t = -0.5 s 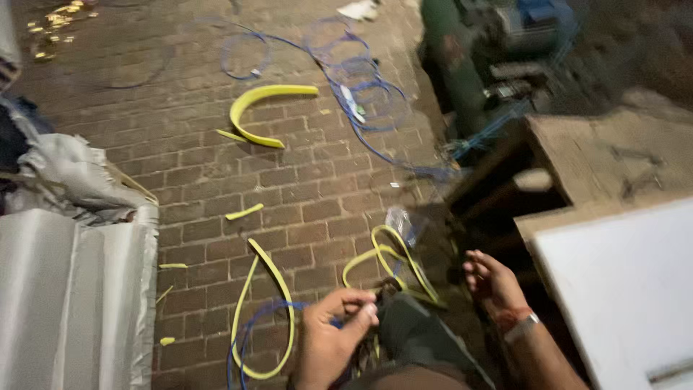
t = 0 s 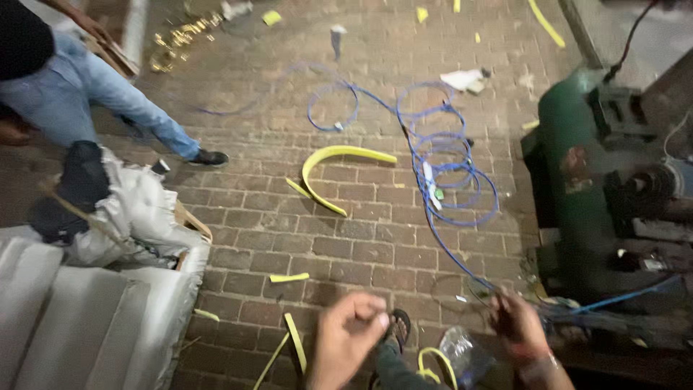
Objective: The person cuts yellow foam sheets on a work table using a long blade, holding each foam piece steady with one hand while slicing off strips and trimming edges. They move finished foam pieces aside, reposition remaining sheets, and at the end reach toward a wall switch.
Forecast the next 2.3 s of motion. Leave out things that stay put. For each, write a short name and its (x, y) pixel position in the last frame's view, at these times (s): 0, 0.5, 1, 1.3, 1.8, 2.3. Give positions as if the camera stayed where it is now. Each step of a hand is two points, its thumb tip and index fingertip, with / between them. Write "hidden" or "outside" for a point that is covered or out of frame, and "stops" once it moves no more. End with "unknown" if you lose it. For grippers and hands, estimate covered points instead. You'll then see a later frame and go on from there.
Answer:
left hand: (381, 310)/(378, 298) (349, 116)/(348, 113) outside outside outside outside
right hand: (504, 283)/(498, 287) (442, 87)/(438, 91) outside/(458, 5) outside outside outside

